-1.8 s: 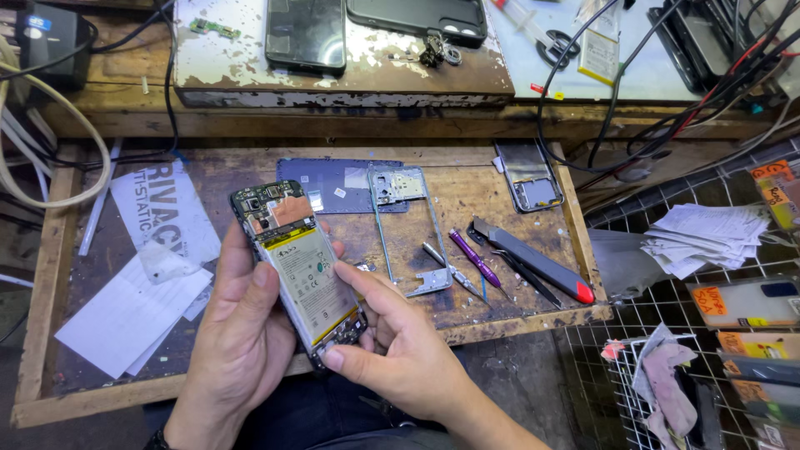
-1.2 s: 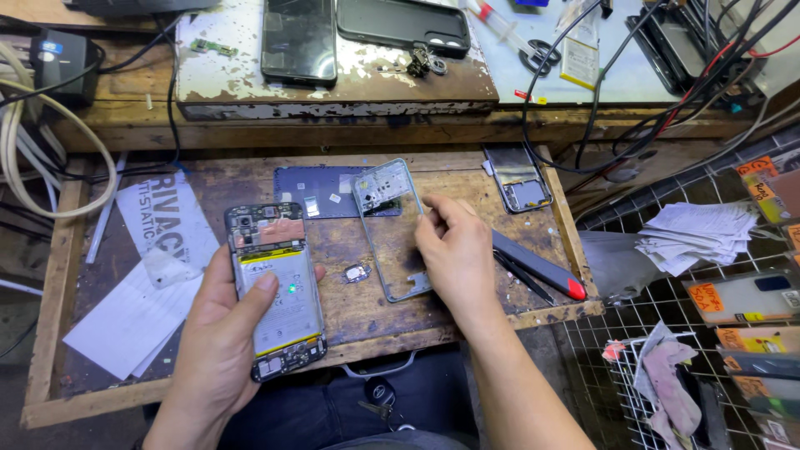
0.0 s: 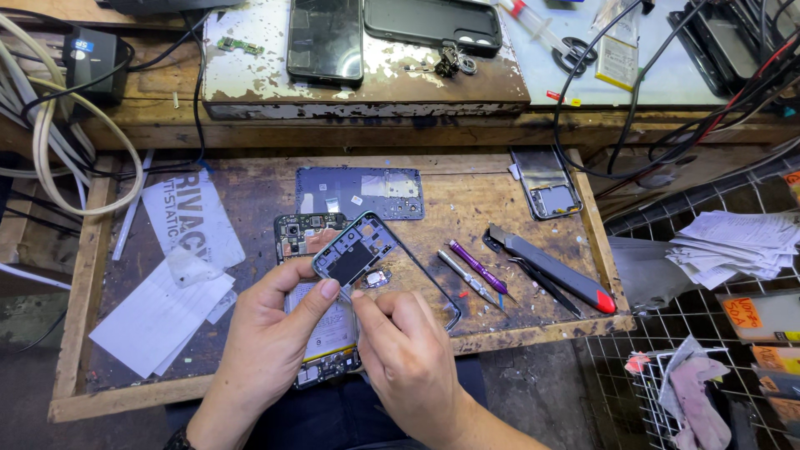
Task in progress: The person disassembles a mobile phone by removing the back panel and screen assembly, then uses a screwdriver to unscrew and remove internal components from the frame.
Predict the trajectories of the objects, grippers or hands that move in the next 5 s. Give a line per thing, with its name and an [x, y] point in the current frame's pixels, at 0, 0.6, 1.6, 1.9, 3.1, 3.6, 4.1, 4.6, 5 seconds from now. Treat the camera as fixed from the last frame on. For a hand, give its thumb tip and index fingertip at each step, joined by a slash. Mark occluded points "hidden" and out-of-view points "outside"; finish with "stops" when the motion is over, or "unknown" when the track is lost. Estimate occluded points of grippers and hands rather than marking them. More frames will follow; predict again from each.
opened smartphone with exposed battery: [318, 306] [304, 301] [295, 357] [303, 356] [258, 329] [257, 326] [221, 329] [213, 337] [220, 334]
light blue phone midframe: [385, 273] [417, 238] [425, 251] [441, 243] [466, 236] stops
small SIM card tray: [332, 205] [332, 205] [332, 205] [332, 205] [332, 205] [332, 205] [332, 205] [332, 205] [320, 219]
left hand: [331, 289]/[339, 273] [305, 281]/[271, 209] [285, 335]/[337, 257] [290, 336]/[342, 259] [245, 312]/[216, 236] [245, 306]/[211, 235] [215, 310]/[170, 244] [205, 311]/[160, 273] [204, 306]/[157, 274]
right hand: [361, 329]/[355, 294] [420, 276]/[419, 235] [409, 279]/[403, 242] [419, 269]/[417, 236] [374, 207]/[371, 193] [359, 200]/[364, 195] [361, 194]/[348, 184] [344, 211]/[331, 200] [336, 226]/[336, 208]

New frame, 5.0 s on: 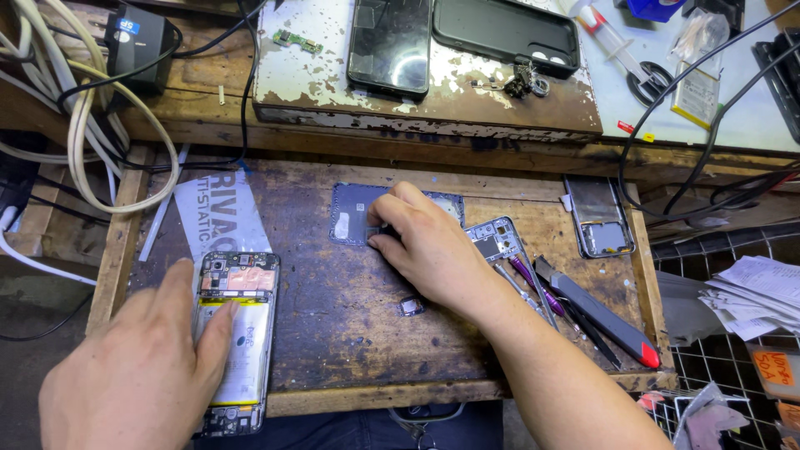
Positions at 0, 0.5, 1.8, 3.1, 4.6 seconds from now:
opened smartphone with exposed battery: [238, 344] [200, 314] stops
small SIM card tray: [357, 242] [339, 261] [341, 256] [349, 254] [356, 274]
left hand: [224, 316]/[176, 273] [329, 263]/[346, 262] [328, 256]/[346, 242] [329, 250]/[341, 235] [341, 267]/[349, 251]
right hand: [373, 242]/[375, 222] [346, 291]/[335, 276] [364, 252]/[355, 242] [371, 249]/[364, 247] [373, 265]/[362, 261]

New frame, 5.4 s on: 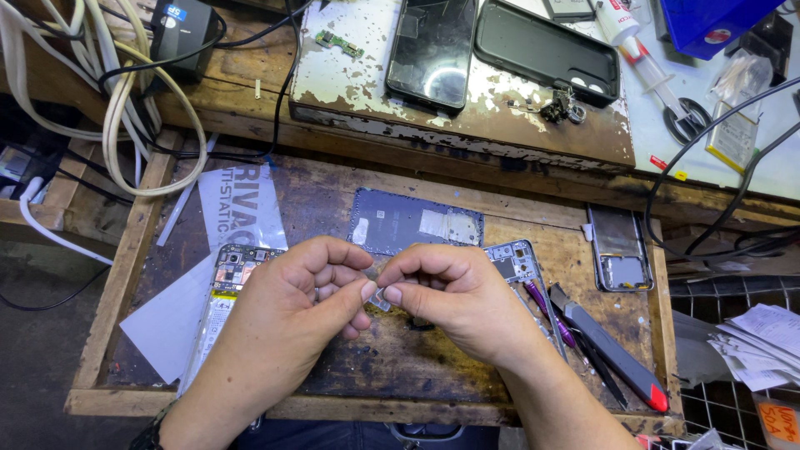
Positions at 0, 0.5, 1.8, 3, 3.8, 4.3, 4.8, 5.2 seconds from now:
opened smartphone with exposed battery: [219, 316] [219, 316] [236, 338] [316, 335] [317, 307] [281, 329] [299, 384] outside
small SIM card tray: [379, 299] [379, 301] [408, 275] [423, 250] [428, 241] [481, 363] [470, 369] hidden
left hand: [367, 286]/[376, 272] [372, 289]/[381, 275] [278, 366]/[193, 280] [312, 395]/[323, 278] [321, 341]/[311, 260] [287, 373]/[283, 294] [238, 352]/[330, 305] [277, 420]/[365, 353]
right hand: [394, 293]/[382, 283] [390, 294]/[380, 285] [403, 290]/[413, 274] [430, 253]/[441, 238] [436, 245]/[446, 233] [492, 372]/[494, 359] [476, 374]/[477, 355] [422, 379]/[423, 355]

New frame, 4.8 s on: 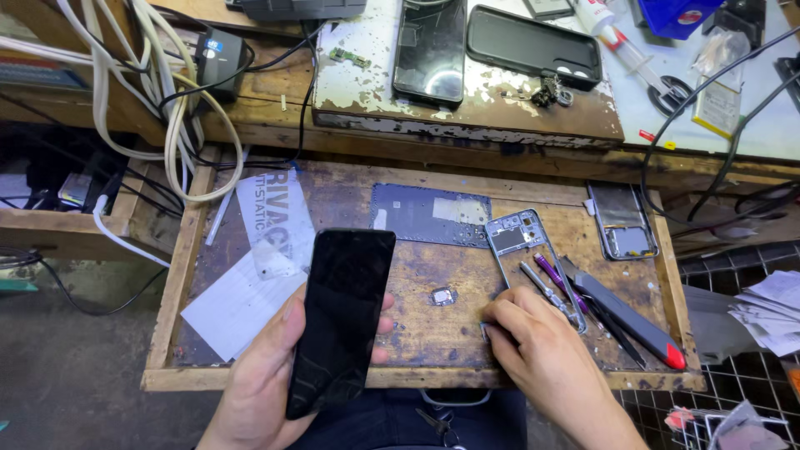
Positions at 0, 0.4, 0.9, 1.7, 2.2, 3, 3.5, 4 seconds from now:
opened smartphone with exposed battery: [341, 320] [375, 363] [379, 359] [406, 307] [387, 314] [380, 329] [375, 342] [367, 341]
left hand: [291, 301]/[358, 272] [326, 350]/[390, 313] [336, 361]/[382, 317] [399, 350]/[398, 290] [406, 355]/[379, 277] [329, 315]/[392, 293] [324, 337]/[390, 302] [318, 348]/[375, 303]
right hand: [489, 333]/[488, 316] [439, 318]/[438, 295] [444, 317]/[433, 289] [430, 331]/[432, 251] [425, 328]/[435, 251] [430, 311]/[429, 288] [429, 349]/[430, 325] [406, 420]/[409, 401]

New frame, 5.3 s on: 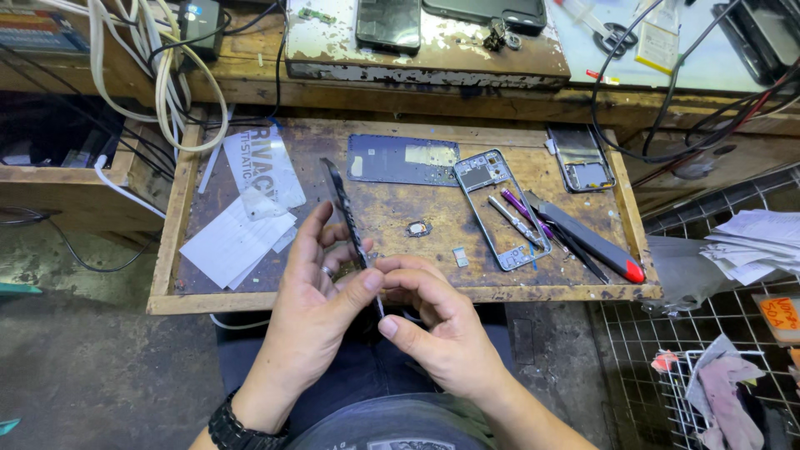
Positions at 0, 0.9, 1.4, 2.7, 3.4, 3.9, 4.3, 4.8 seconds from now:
opened smartphone with exposed battery: [354, 244] [359, 239] [365, 241] [338, 230] [344, 244] [340, 230] [350, 234] [346, 257]
left hand: [376, 271]/[332, 200] [368, 279]/[304, 216] [363, 276]/[313, 224] [344, 237]/[350, 213] [360, 255]/[359, 213] [378, 262]/[335, 204] [324, 244]/[289, 191] [281, 255]/[302, 251]
right hand: [385, 323]/[377, 284] [411, 282]/[419, 240] [414, 280]/[420, 228] [400, 303]/[421, 244] [371, 315]/[377, 252] [381, 302]/[368, 263] [412, 257]/[401, 237] [403, 253]/[400, 240]

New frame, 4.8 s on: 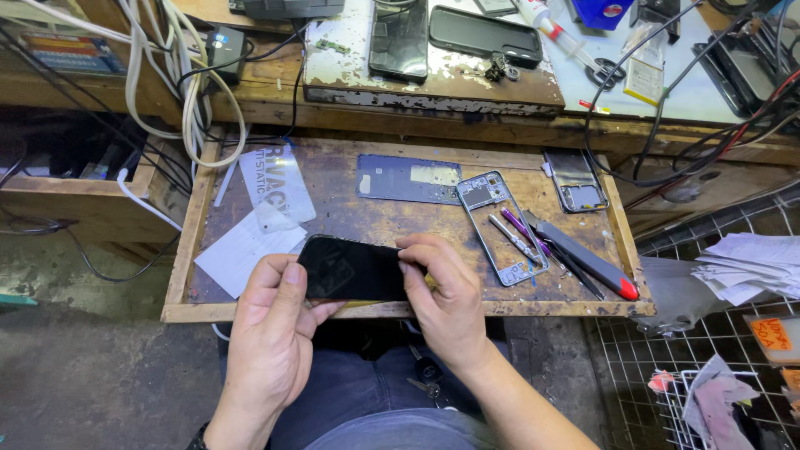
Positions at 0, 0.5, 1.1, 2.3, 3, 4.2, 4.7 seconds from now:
opened smartphone with exposed battery: [352, 269] [361, 278] [365, 287] [367, 289] [374, 290] [367, 405] [380, 415]
left hand: [292, 266]/[311, 263] [303, 284]/[320, 279] [301, 289]/[319, 283] [306, 296]/[322, 287] [319, 299]/[333, 290] [325, 378]/[371, 345] [340, 406]/[384, 370]
right hand: [406, 266]/[403, 254] [416, 276]/[409, 257] [419, 280]/[419, 272] [413, 295]/[412, 277] [415, 295]/[414, 289] [421, 371]/[419, 348] [413, 371]/[406, 362]

